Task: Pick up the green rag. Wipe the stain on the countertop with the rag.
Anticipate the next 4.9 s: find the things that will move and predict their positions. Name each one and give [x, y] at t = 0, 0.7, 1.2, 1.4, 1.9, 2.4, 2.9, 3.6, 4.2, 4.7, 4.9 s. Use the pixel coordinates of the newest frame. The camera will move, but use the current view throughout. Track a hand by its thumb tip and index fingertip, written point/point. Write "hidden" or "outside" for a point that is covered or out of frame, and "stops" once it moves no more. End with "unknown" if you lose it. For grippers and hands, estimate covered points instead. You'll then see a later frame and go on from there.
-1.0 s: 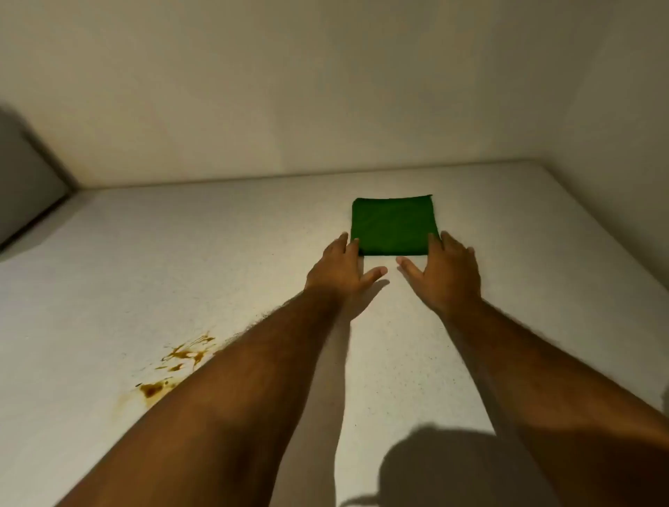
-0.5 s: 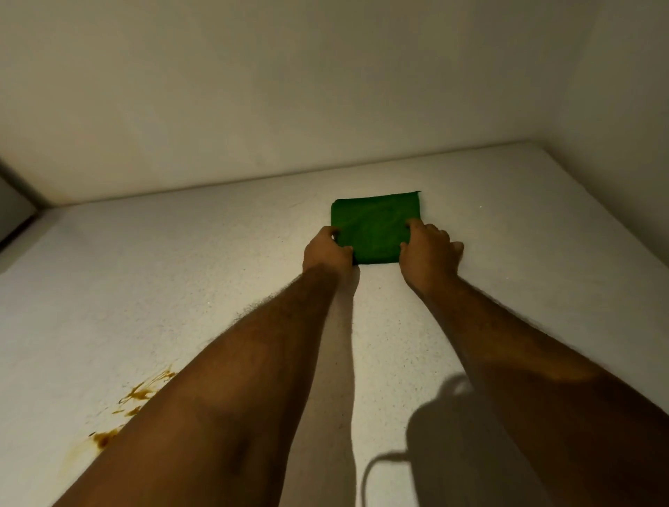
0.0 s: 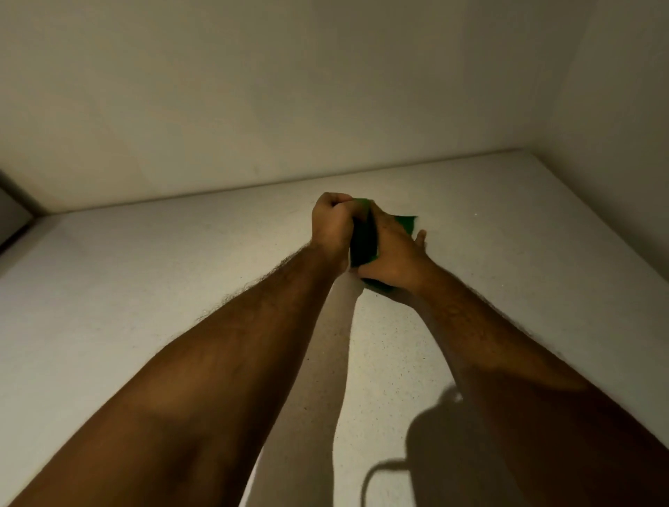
green rag: [374, 240] [274, 327] [237, 361] [231, 355] [242, 443] outside outside [141, 422] outside [220, 379] [167, 418]
left hand: [365, 218]/[356, 203] [228, 236]/[252, 245] [65, 344]/[94, 332] [47, 389]/[71, 371] [35, 422]/[45, 388] [33, 422]/[44, 386] [29, 420]/[41, 385] outside outside outside outside
right hand: [352, 267]/[360, 215] [264, 297]/[249, 284] [243, 293]/[253, 319] [235, 292]/[252, 305] [204, 423]/[249, 414] [95, 501]/[139, 493] outside/[120, 461] [93, 421]/[148, 367] outside/[39, 453] [158, 378]/[232, 331] [101, 422]/[180, 364]

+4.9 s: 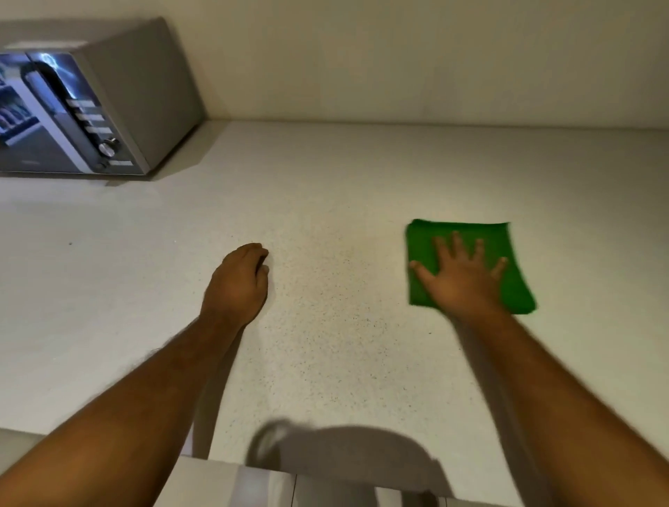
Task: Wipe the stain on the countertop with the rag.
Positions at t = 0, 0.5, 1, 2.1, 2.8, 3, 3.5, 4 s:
green rag: [466, 266] [547, 315] [522, 268] [467, 302] [411, 323] [493, 305] [437, 282] [453, 300]
left hand: [261, 270]/[262, 255] [273, 277]/[262, 258] [288, 279]/[266, 254] [292, 282]/[273, 252] [289, 284]/[272, 257] [290, 283]/[270, 257] [379, 280]/[355, 253] [434, 280]/[423, 270]
right hand: [402, 264]/[428, 242] [490, 303]/[514, 273] [455, 253]/[485, 237] [409, 288]/[450, 262] [376, 338]/[383, 291] [445, 299]/[465, 264] [387, 286]/[405, 252] [481, 282]/[490, 264]

